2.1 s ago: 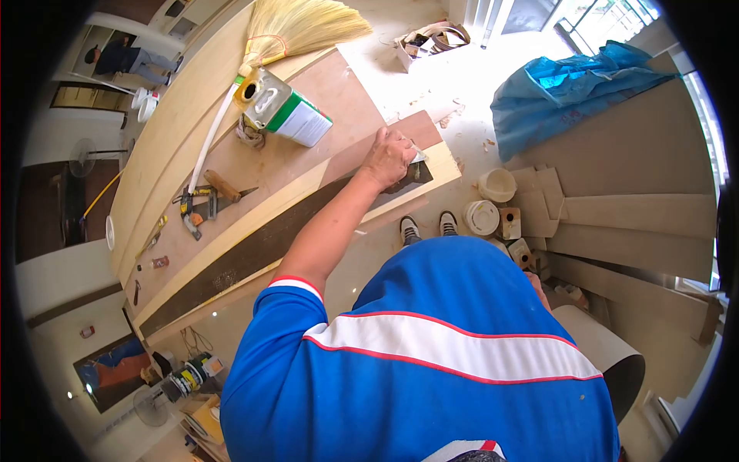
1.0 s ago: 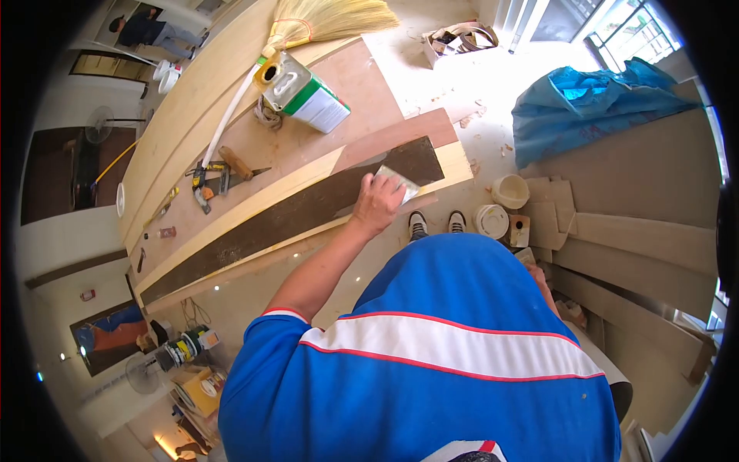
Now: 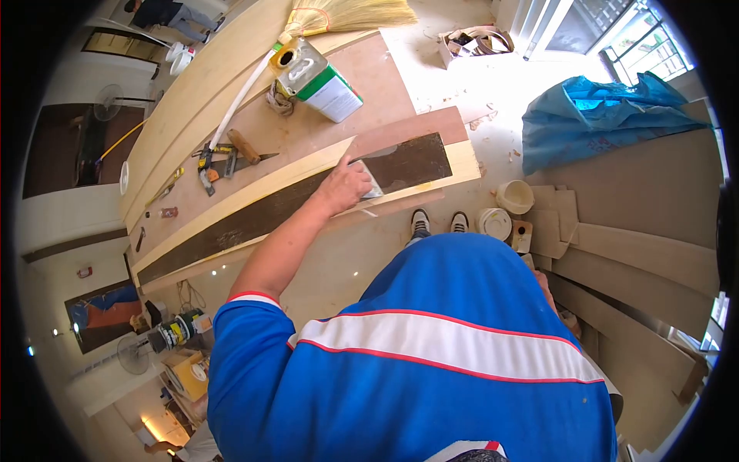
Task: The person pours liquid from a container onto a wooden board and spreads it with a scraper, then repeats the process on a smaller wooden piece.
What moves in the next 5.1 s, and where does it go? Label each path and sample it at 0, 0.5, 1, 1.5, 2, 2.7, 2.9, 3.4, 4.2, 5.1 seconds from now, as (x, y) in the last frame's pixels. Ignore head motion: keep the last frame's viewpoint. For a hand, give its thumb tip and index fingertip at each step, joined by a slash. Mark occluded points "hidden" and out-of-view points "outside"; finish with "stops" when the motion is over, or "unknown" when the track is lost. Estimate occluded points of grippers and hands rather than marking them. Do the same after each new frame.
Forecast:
metal scraper: (369, 182) (355, 209) (379, 188) (405, 166) (401, 164) (396, 160) (371, 160) (418, 157) (430, 160) (379, 159)
left hand: (359, 190)/(364, 192) (355, 222)/(359, 211) (337, 206)/(338, 207) (403, 165)/(397, 169) (324, 184)/(322, 186) (387, 160)/(385, 159) (366, 152)/(361, 150) (406, 152)/(407, 153) (426, 168)/(422, 168) (376, 169)/(372, 170)
right hand: (520, 272)/(526, 277) (520, 265)/(526, 265) (522, 257)/(527, 256) (522, 252)/(527, 257) (528, 255)/(532, 259) (529, 261)/(532, 264) (528, 262)/(531, 265) (528, 262)/(532, 264) (531, 264)/(537, 266) (532, 261)/(538, 269)

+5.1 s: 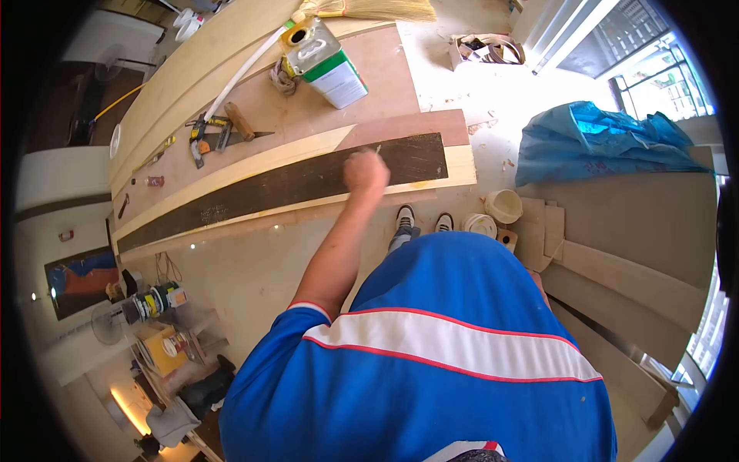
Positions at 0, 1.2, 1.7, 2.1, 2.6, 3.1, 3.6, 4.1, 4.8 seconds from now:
metal scraper: (378, 151) (422, 175) (397, 178) (381, 163) (424, 154) (244, 203) (280, 188) (327, 171) (440, 137)
left hand: (373, 162)/(368, 162) (418, 190)/(417, 188) (397, 191)/(394, 189) (373, 156)/(372, 156) (418, 156)/(415, 157) (235, 199)/(230, 200) (380, 156)/(381, 160) (317, 167)/(314, 172) (438, 154)/(436, 151)

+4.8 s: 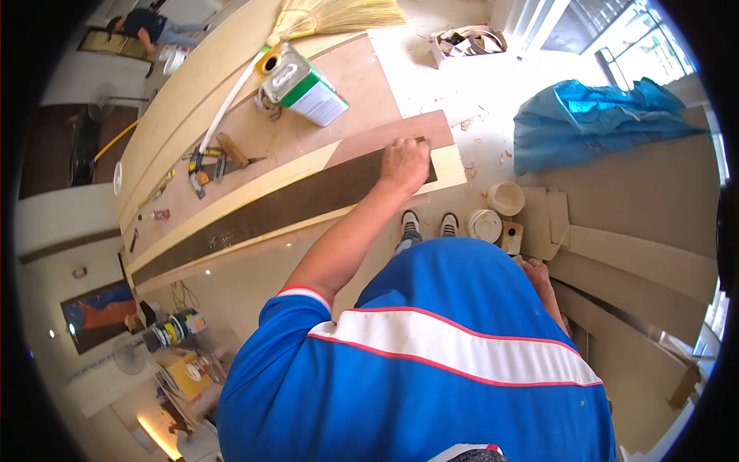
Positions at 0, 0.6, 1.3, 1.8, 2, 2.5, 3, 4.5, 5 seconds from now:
metal scraper: (420, 142) (413, 145) (395, 147) (417, 146) (425, 145) (433, 182) (428, 192) (359, 204) (382, 206)
left hand: (420, 159)/(418, 157) (413, 161)/(416, 150) (399, 162)/(397, 157) (407, 139)/(404, 139) (424, 163)/(423, 161) (428, 195)/(427, 193) (429, 205)/(430, 198) (370, 220)/(368, 211) (395, 222)/(394, 212)
right hand: (521, 262)/(523, 270) (527, 273)/(526, 280) (521, 281)/(522, 284) (522, 271)/(526, 276) (521, 277)/(523, 283) (523, 273)/(526, 278) (526, 271)/(528, 275) unknown

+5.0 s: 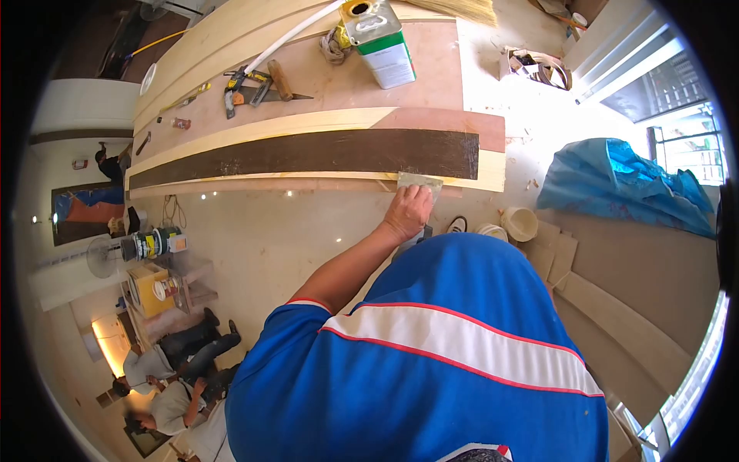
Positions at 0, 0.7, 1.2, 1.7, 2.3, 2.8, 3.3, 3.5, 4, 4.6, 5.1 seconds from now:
metal scraper: (420, 184) (433, 158) (374, 143) (275, 160) (243, 161) (224, 163) (240, 159) (247, 157) (270, 152) (318, 144) (269, 185)
left hand: (427, 203)/(429, 194) (429, 157)/(424, 157) (371, 145)/(365, 146) (267, 157)/(266, 157) (240, 160)/(241, 159) (217, 160)/(218, 161) (199, 167)/(200, 167) (243, 157)/(245, 159) (262, 149)/(264, 148) (313, 142)/(313, 143) (256, 187)/(262, 181)

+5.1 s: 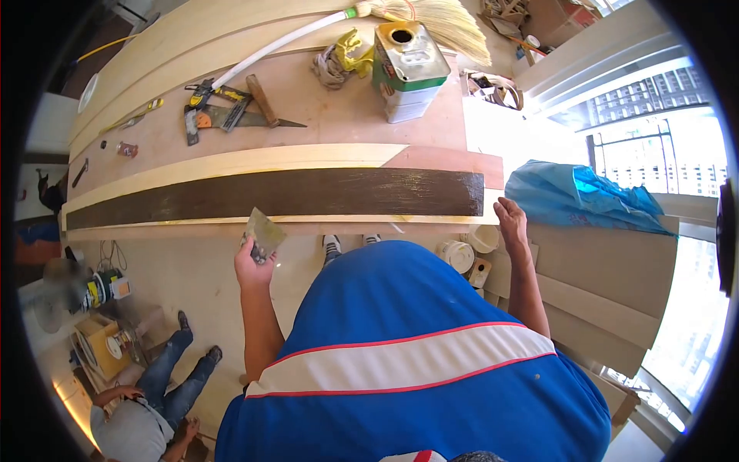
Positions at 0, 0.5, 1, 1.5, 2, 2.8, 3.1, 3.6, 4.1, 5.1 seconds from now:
metal scraper: (263, 233) (257, 233) (254, 228) (253, 224) (264, 208) (270, 206) (264, 202) (234, 193) (217, 184) (223, 235)
long dark brown laminate strip: (271, 193) (270, 194) (229, 196) (206, 201) (215, 193) (211, 189) (210, 187) (205, 175) (200, 168) (234, 164)
left hand: (248, 237)/(252, 229) (242, 237)/(247, 228) (241, 237)/(245, 227) (241, 228)/(242, 221) (253, 210)/(257, 203) (257, 203)/(262, 200) (250, 201)/(255, 197) (220, 193)/(222, 191) (203, 185)/(208, 183) (208, 238)/(214, 228)
right hand: (495, 204)/(498, 198) (483, 193)/(488, 193) (497, 190)/(494, 192) (498, 180)/(488, 178) (505, 176)/(495, 175) (519, 188)/(510, 186) (520, 182)/(514, 179) (487, 162)/(477, 159) (461, 154)/(459, 150) (426, 228)/(434, 189)

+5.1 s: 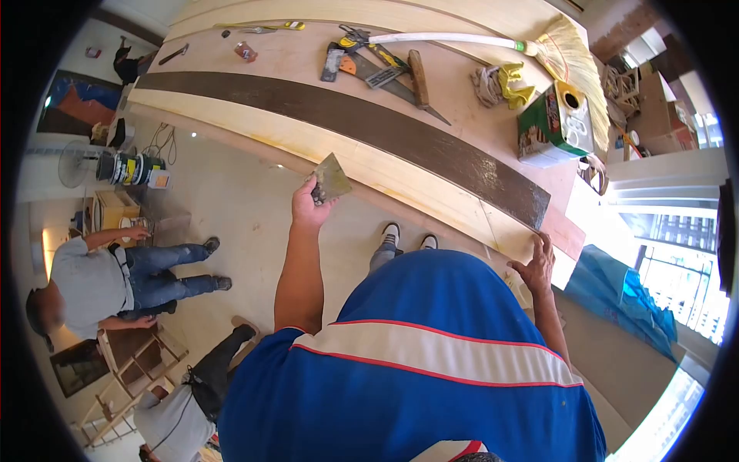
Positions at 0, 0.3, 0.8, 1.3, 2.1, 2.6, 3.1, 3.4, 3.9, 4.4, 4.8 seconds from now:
metal scraper: (329, 180) (334, 180) (338, 185) (338, 195) (341, 191) (336, 192) (324, 198) (304, 215) (305, 213) (326, 199) (339, 194)
long dark brown laminate strip: (351, 119) (351, 119) (351, 119) (375, 125) (319, 115) stops
long pale wooden plank: (344, 154) (344, 154) (344, 154) (344, 154) (335, 154) (318, 148) (306, 147) (303, 144) (308, 149) (322, 162) (319, 167)
left hand: (312, 176)/(322, 169) (316, 174)/(326, 169) (323, 180)/(332, 175) (321, 189)/(331, 184) (325, 187)/(334, 182) (318, 191)/(324, 185) (307, 197)/(313, 191) (286, 214)/(290, 208) (286, 212)/(292, 206) (310, 196)/(318, 190) (324, 192)/(330, 189)
right hand: (515, 265)/(537, 235) (517, 269)/(539, 237) (557, 224)/(565, 204) (555, 214)/(552, 192) (568, 270)/(562, 275) (565, 272)/(560, 275) (574, 273)/(567, 278) (581, 282)/(580, 284) (589, 285)/(581, 290) (576, 292)/(568, 296) (574, 293)/(564, 298)

